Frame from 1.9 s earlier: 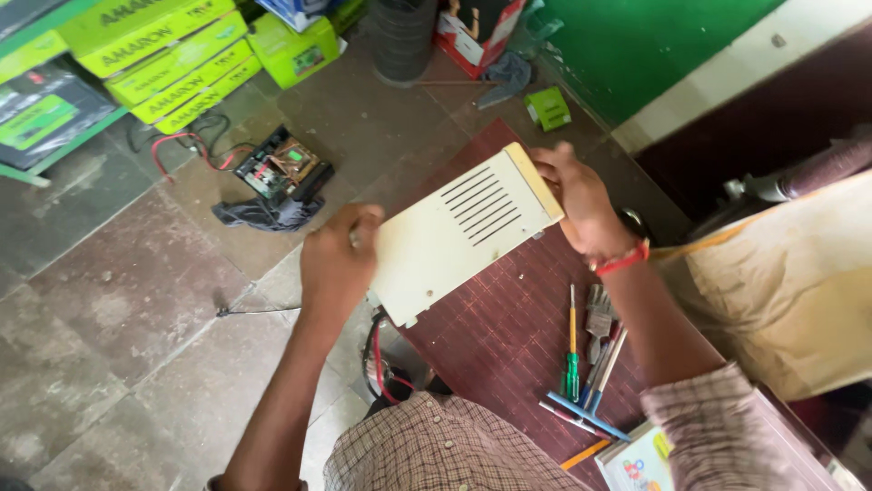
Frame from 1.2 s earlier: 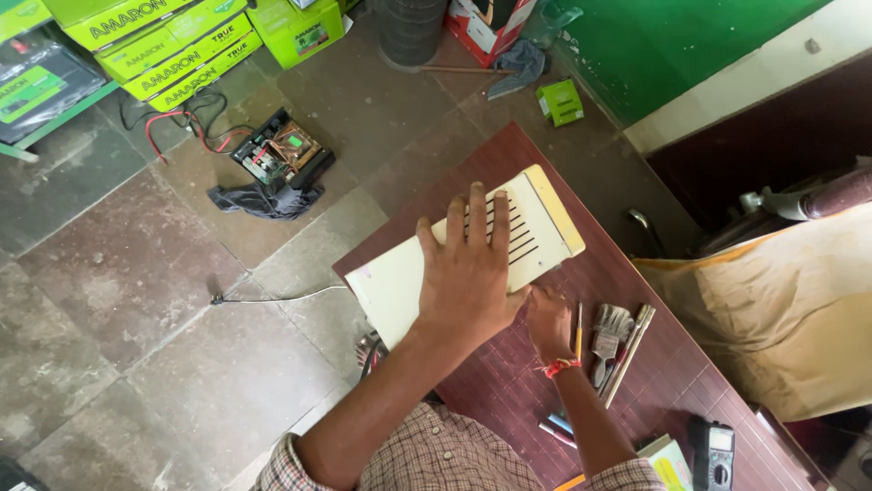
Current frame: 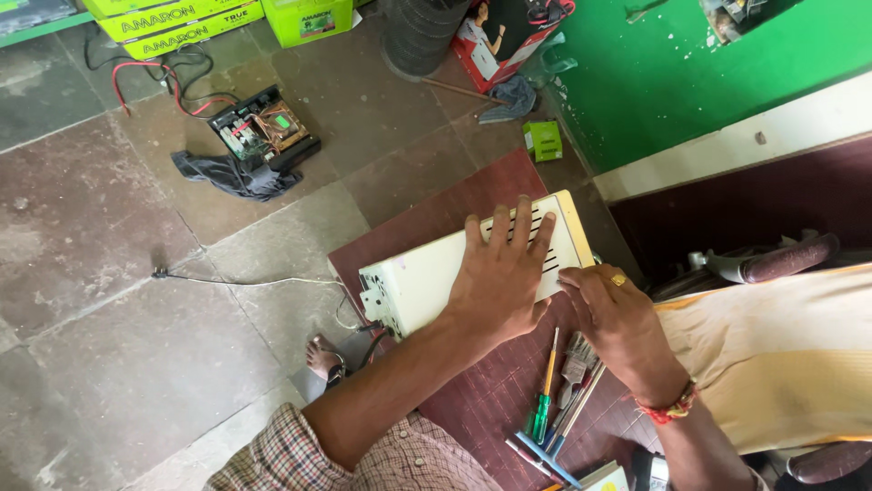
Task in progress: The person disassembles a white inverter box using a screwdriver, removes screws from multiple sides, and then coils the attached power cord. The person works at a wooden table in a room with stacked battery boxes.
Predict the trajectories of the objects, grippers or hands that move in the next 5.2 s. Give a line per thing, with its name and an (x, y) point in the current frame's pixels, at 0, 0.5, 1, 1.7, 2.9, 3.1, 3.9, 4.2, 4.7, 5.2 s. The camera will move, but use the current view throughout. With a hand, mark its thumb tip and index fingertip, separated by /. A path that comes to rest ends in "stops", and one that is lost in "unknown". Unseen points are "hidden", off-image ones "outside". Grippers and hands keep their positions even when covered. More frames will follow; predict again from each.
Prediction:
green-handled screwdriver: (546, 391) (546, 391) (546, 391) (546, 391) (546, 391) (546, 391) (546, 391) (547, 379) (709, 399) (787, 324)
right hand: (564, 291)/(568, 279) (573, 282)/(565, 277) (566, 288)/(566, 280) (565, 284)/(564, 280) (563, 294)/(565, 285) (563, 288)/(573, 284) (569, 358)/(567, 355) (539, 393)/(550, 387) (731, 425)/(717, 389) (724, 309)/(734, 298)

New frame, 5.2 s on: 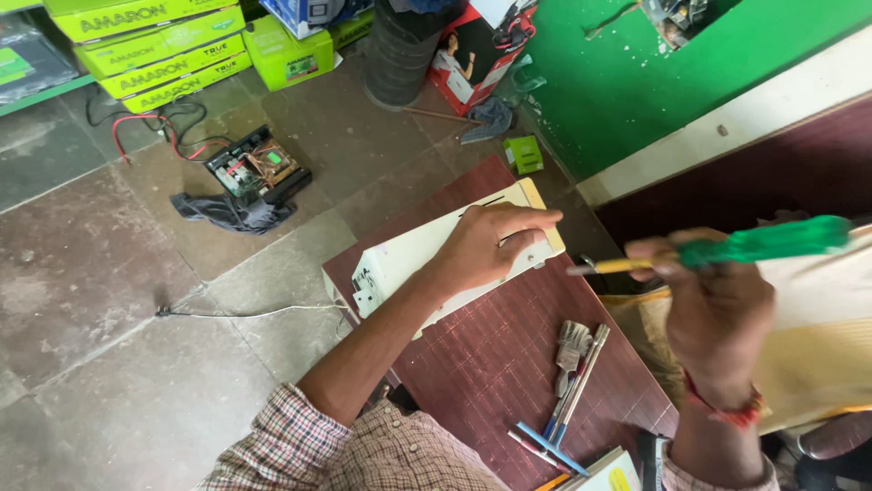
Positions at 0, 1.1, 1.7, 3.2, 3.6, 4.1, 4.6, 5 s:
green-handled screwdriver: (708, 252) (620, 221) (622, 229) (620, 219) (625, 226) (666, 245) (558, 93) (551, 65)
left hand: (542, 237)/(559, 219) (546, 253)/(551, 245) (556, 264)/(553, 251) (553, 252)/(565, 237) (557, 255)/(571, 241) (557, 257)/(554, 253) (549, 259)/(566, 252) (555, 260)/(566, 249)
right hand: (664, 254)/(670, 242) (596, 223)/(600, 213) (570, 248)/(566, 232) (575, 241)/(566, 227) (577, 246)/(568, 224) (617, 247)/(632, 163) (650, 219)/(627, 193) (680, 167)/(655, 184)

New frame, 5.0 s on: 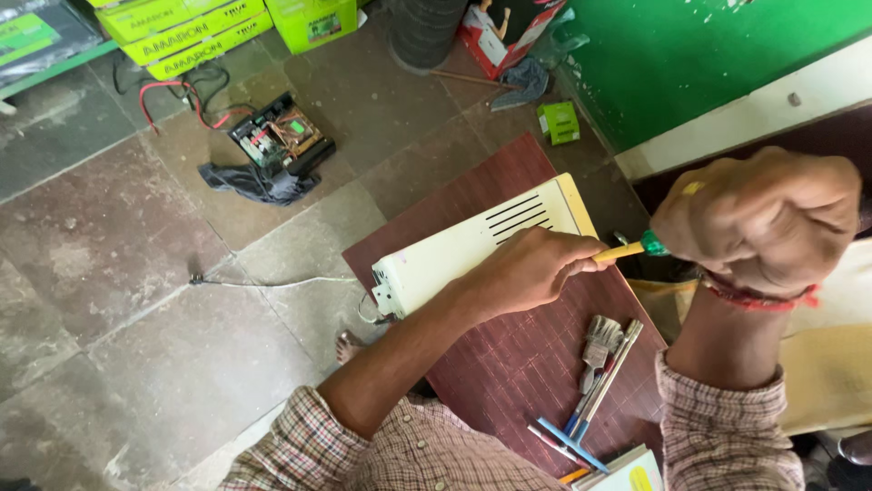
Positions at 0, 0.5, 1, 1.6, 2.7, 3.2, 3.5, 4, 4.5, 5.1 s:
white inverter box: (471, 245) (473, 245) (478, 247) (478, 249) (489, 237) (485, 242) stops
green-handled screwdriver: (651, 244) (655, 275) (648, 256) (655, 261) (599, 353) (554, 344) (518, 342) (521, 346) (519, 346) (613, 317)
left hand: (591, 272)/(604, 260) (593, 277)/(605, 264) (587, 276)/(605, 265) (579, 281)/(603, 267) (517, 325)/(528, 306) (492, 328)/(500, 306) (490, 332)/(483, 311) (475, 328)/(485, 320) (470, 328)/(485, 317) (388, 373)/(370, 353)
right hand: (770, 206)/(734, 228) (782, 329)/(730, 333) (762, 232)/(719, 235) (807, 277)/(756, 274) (801, 402)/(704, 361) (739, 346)/(640, 360) (653, 341)/(617, 375) (690, 357)/(601, 372) (657, 355)/(599, 348) (599, 304)/(609, 285)

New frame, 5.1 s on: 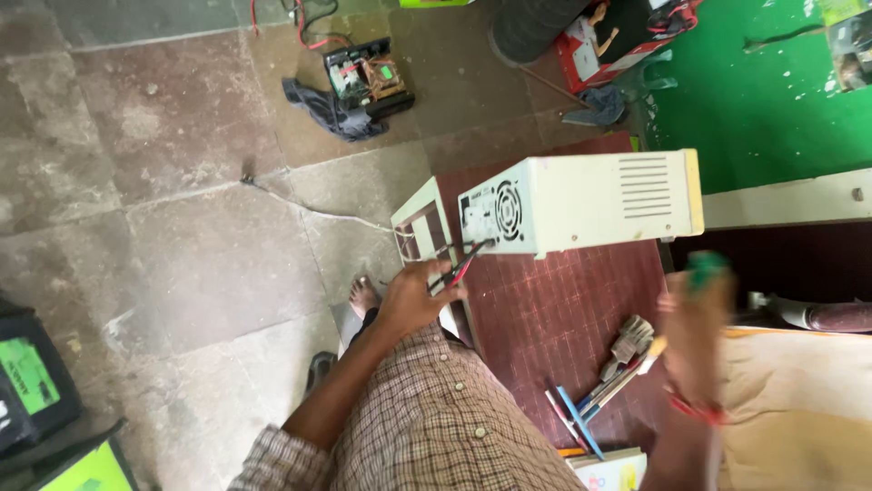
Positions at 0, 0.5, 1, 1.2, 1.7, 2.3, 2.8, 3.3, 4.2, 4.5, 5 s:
green-handled screwdriver: (688, 300) (576, 308) (580, 332) stops
red and black cables: (456, 270) (411, 273) (401, 291) (394, 306) (405, 315) (457, 351) (467, 231) (431, 211) (455, 208) (463, 212) (450, 221)
left hand: (462, 285)/(448, 264) (368, 307)/(363, 301) (353, 341)/(344, 342) (352, 347)/(342, 352) (356, 377)/(352, 372) (458, 324)/(439, 315) (447, 223)/(448, 220) (477, 223)/(440, 220) (489, 204)/(457, 193) (503, 218)/(468, 182) (490, 266)/(452, 182)
right hand: (683, 282)/(695, 270) (567, 312)/(585, 298) (429, 320)/(418, 301) (418, 305)/(406, 280) (387, 319)/(380, 320) (434, 412)/(432, 410) (498, 284)/(502, 276) (458, 272)/(476, 260) (530, 343)/(530, 332) (520, 338)/(525, 330) (466, 245)/(461, 231)

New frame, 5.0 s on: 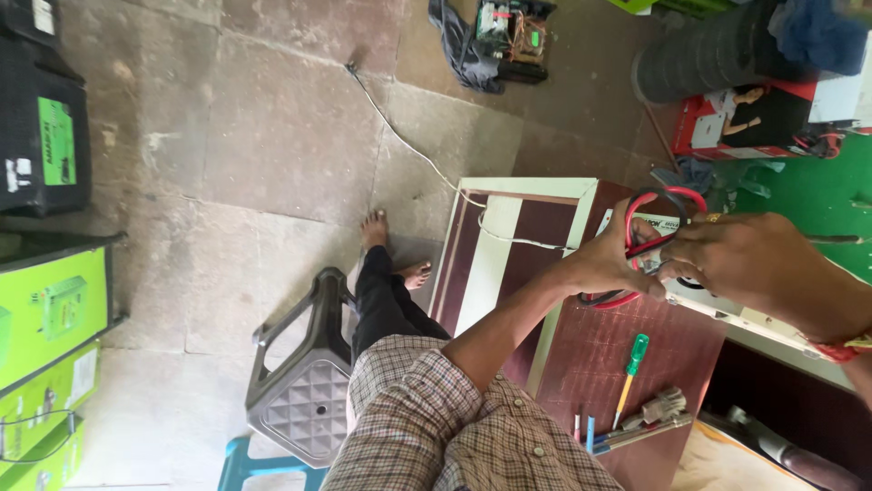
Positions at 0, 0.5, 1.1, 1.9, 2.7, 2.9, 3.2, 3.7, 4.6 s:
red and black cables: (646, 239) (649, 227) (645, 226) (623, 219) (628, 208) (618, 205) (610, 208) (618, 222) (606, 244)
left hand: (661, 298)/(648, 199) (635, 272)/(639, 210) (630, 265)/(643, 210) (659, 263)/(628, 206) (644, 234)/(622, 197) (644, 231)/(627, 205) (637, 230)/(620, 203) (642, 241)/(622, 206) (605, 235)/(630, 222)
right hand: (671, 274)/(665, 256) (697, 254)/(671, 236) (859, 242)/(814, 228) (627, 273)/(611, 281) (594, 285)/(647, 249) (576, 278)/(646, 238) (571, 275)/(638, 238) (570, 261)/(659, 239) (590, 243)/(604, 232)

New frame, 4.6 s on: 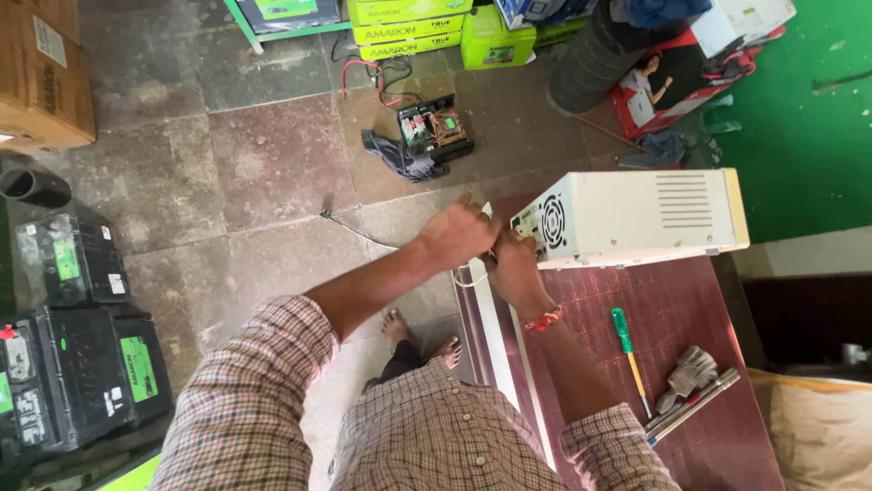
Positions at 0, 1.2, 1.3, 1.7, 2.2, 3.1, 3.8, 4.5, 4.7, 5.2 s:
red and black cables: (488, 248) (492, 258) (492, 261) (494, 259) (494, 267) (489, 270) (492, 269) (477, 260) (474, 264) (466, 263)
white power cord with plug: (375, 241) (375, 241) (375, 241) (380, 223) (390, 269) (402, 225) (390, 234) (402, 244) (402, 245) (417, 247)
left hand: (474, 241)/(486, 223) (468, 251)/(469, 249) (468, 257)/(467, 248) (470, 256)/(473, 248) (474, 268)/(472, 258) (473, 280)/(463, 276) (477, 273)/(456, 270) (490, 259)/(500, 294) (497, 250)/(498, 270) (479, 252)/(491, 262)
right hand: (484, 254)/(489, 239) (479, 331)/(497, 311) (467, 346)/(479, 329) (444, 256)/(457, 247) (422, 257)/(416, 250) (434, 226)/(474, 257) (447, 223)/(463, 254) (451, 246)/(449, 267) stops

